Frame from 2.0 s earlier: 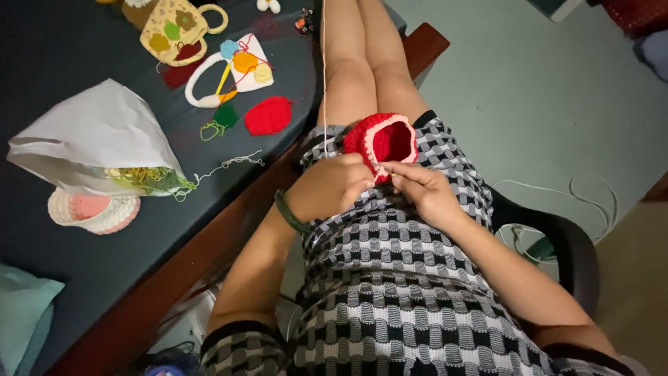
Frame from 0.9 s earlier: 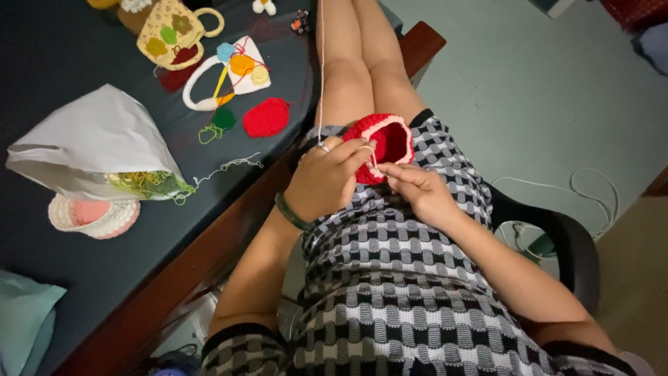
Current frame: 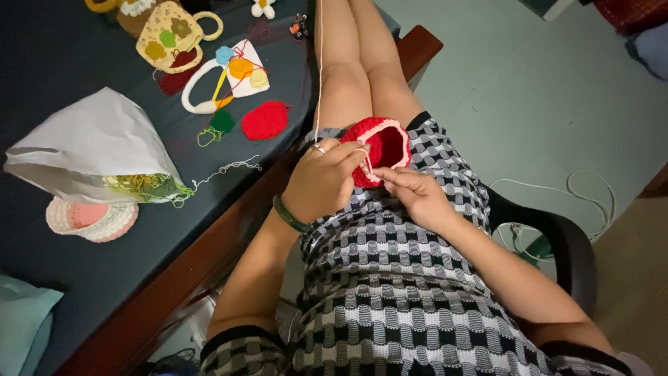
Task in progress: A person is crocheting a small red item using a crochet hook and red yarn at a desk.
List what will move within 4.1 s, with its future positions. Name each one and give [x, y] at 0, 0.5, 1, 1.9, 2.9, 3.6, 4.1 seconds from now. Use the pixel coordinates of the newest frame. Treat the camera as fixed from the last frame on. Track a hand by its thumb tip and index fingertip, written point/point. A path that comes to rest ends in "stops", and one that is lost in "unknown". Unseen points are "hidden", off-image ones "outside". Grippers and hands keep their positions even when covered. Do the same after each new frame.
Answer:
red crocheted pouch with pink rim: [378, 147] [367, 160] [362, 168] [365, 145] [422, 303] [403, 193] [410, 182]
crochet hook with yellow handle: hidden hidden hidden hidden [510, 350] [445, 224] [425, 185]
pale pink yarn strand: [319, 96] [285, 79] [317, 92] [317, 92] [351, 146] [342, 81] [341, 86]
left hand: [346, 168]/[366, 153] [293, 130]/[290, 138] [303, 151]/[302, 152] [312, 115]/[313, 110] outside/[429, 373] [390, 181]/[402, 185] [421, 185]/[422, 167]
right hand: [388, 186]/[375, 174] [385, 200]/[364, 197] [381, 211]/[358, 209] [398, 180]/[371, 170] outside [440, 189]/[414, 180] [429, 191]/[409, 174]

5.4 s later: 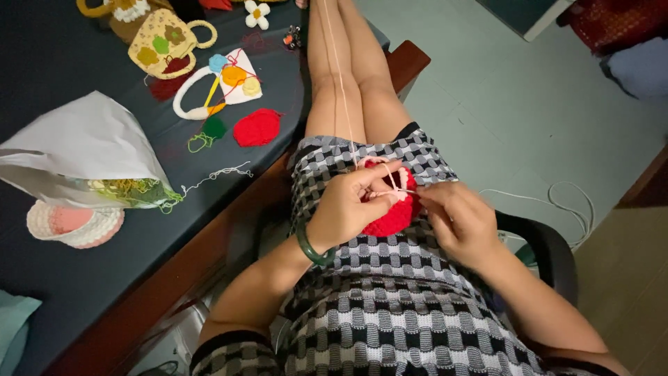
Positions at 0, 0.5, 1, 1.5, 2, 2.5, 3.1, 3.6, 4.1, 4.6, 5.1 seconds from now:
red crocheted pouch with pink rim: [390, 202] [392, 203] [393, 204] [387, 193] [389, 202] [387, 202] [390, 204] [374, 186] [386, 199] [393, 200] [380, 183]
crochet hook with yellow handle: [413, 192] [416, 203] [417, 201] [418, 200] [419, 198] [439, 190] [439, 202] [429, 194] [420, 187] [415, 187] [409, 188]
pale pink yarn strand: [344, 99] [339, 100] [339, 99] [337, 98] [335, 102] [332, 102] [336, 100] [330, 98] stops
left hand: [393, 202]/[400, 164] [387, 208]/[405, 177] [402, 210]/[409, 182] [402, 199]/[415, 177] [391, 200]/[401, 171] [393, 202]/[404, 177] [391, 206]/[409, 185] [395, 188]/[398, 178] [387, 189]/[391, 165] [395, 198]/[399, 184] [398, 188]/[407, 173]
right hand: [425, 201]/[418, 196] [425, 209]/[418, 206] [433, 208]/[412, 194] [423, 204]/[408, 180] [425, 206]/[412, 186] [446, 199]/[413, 193] [450, 208]/[409, 202] [421, 204]/[405, 194] [424, 195]/[403, 181] [426, 199]/[404, 187] [415, 192]/[404, 179]

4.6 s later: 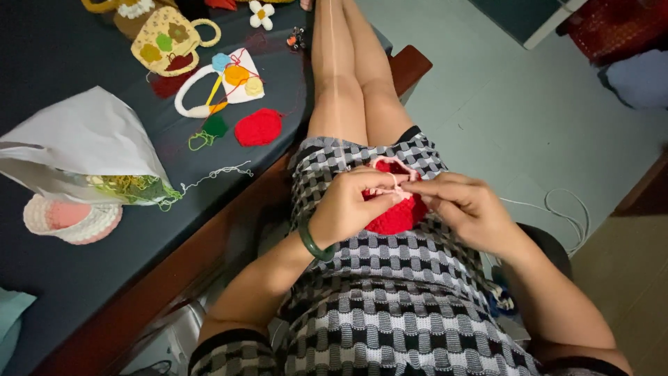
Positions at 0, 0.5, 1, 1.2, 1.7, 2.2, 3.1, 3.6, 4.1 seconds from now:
red crocheted pouch with pink rim: [396, 202] [383, 184] [393, 205] [394, 206] [391, 206] [385, 192] [394, 203] [397, 195] [397, 190]
crochet hook with yellow handle: [417, 189] [411, 190] [418, 191] [419, 193] [411, 188] [404, 183] [414, 201] [420, 195] [426, 189]
left hand: [398, 199]/[402, 186] [400, 190]/[410, 175] [394, 199]/[397, 162] [395, 203]/[404, 167] [403, 203]/[409, 168] [394, 191]/[394, 152] [385, 203]/[406, 183] [396, 202]/[410, 193] [400, 200]/[408, 184]
right hand: [428, 201]/[407, 188] [417, 194]/[407, 181] [428, 198]/[424, 197] [440, 199]/[428, 200] [426, 204]/[405, 192] [410, 196]/[408, 182] [431, 210]/[419, 205] [424, 208]/[405, 194] [431, 197]/[420, 182]

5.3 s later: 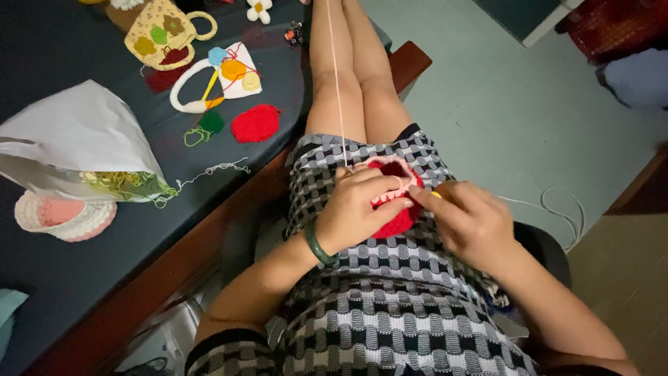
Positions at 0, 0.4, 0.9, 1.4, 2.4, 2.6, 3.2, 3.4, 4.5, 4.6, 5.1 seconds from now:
red crocheted pouch with pink rim: [396, 198] [394, 203] [396, 233] [367, 176] [392, 211] [392, 211] [388, 209] [387, 209] [390, 208] [390, 208] [395, 205]
crochet hook with yellow handle: [434, 194] hidden hidden hidden [422, 202] [422, 205] hidden hidden [417, 196] [418, 196] hidden
left hand: [407, 198]/[405, 188] [397, 204]/[401, 203] [401, 241]/[397, 252] [401, 209]/[415, 192] [397, 209]/[413, 181] [397, 207]/[415, 182] [402, 210]/[412, 188] [403, 210]/[410, 192] [401, 203]/[405, 195] [401, 202]/[406, 197] [404, 200]/[405, 200]
right hand: [441, 204]/[420, 192] [435, 206]/[411, 193] [445, 247]/[411, 240] [430, 211]/[413, 195] [443, 211]/[432, 208] [439, 213]/[429, 211] [429, 206]/[406, 192] [428, 206]/[408, 192] [450, 213]/[426, 198] [450, 213]/[425, 199] [449, 215]/[421, 195]

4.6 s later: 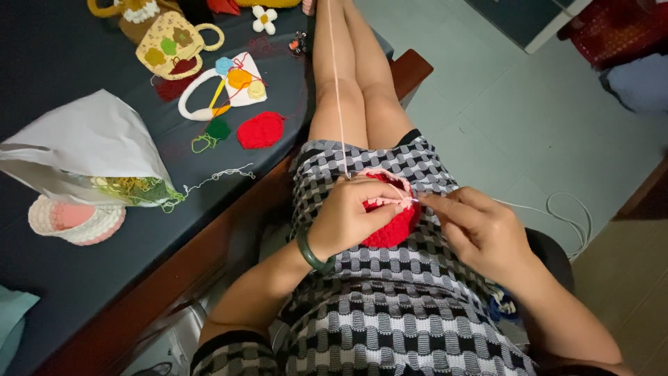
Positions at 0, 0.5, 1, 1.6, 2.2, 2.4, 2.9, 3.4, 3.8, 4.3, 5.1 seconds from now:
crochet hook with yellow handle: [417, 200] hidden hidden hidden [449, 197] [431, 203] stops
left hand: [401, 205]/[405, 200] [404, 203]/[404, 203] [400, 199]/[404, 178] [401, 205]/[396, 156] [400, 208]/[402, 158] [399, 207]/[398, 154] [398, 203]/[382, 143] [397, 203]/[367, 133] [401, 201]/[377, 132] [400, 197]/[381, 133] [395, 193]/[387, 136]
right hand: [449, 216]/[425, 202] [449, 218]/[420, 198] [426, 203]/[406, 180] [424, 205]/[410, 182] [436, 205]/[431, 180] [405, 216]/[399, 189] [402, 211]/[401, 196] [401, 211]/[401, 196] [400, 211]/[398, 186] [428, 205]/[431, 197] [427, 208]/[428, 200]

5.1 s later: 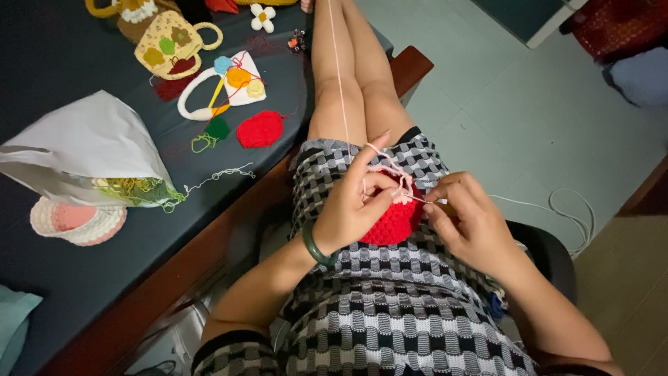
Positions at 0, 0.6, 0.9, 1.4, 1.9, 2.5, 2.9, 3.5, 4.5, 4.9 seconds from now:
red crocheted pouch with pink rim: [392, 211] [392, 211] [389, 211] [374, 213] [375, 216] [393, 207] [393, 208] [392, 190] [388, 181] [388, 197]
crochet hook with yellow handle: [427, 202] [424, 201] [420, 200] [411, 203] [412, 199] [416, 206] hidden hidden [413, 188] hidden
pale pink yarn strand: [341, 99] [342, 99] [344, 99] [300, 87] [311, 106] [314, 103] stops
left hand: [394, 193]/[385, 135] [399, 193]/[385, 132] [389, 181]/[366, 125] [359, 174]/[339, 169] [387, 196]/[397, 176] [401, 215]/[403, 199] [404, 209]/[406, 204] [399, 202]/[401, 198] [406, 188]/[400, 181] [399, 191]/[405, 185]
right hand: [427, 207]/[428, 199] [424, 209]/[424, 196] [412, 208]/[401, 176] [402, 213]/[385, 193] [414, 208]/[404, 195] [419, 213]/[407, 202] [430, 211]/[415, 200] [448, 213]/[419, 200] [421, 194]/[413, 181] [439, 204]/[417, 191]

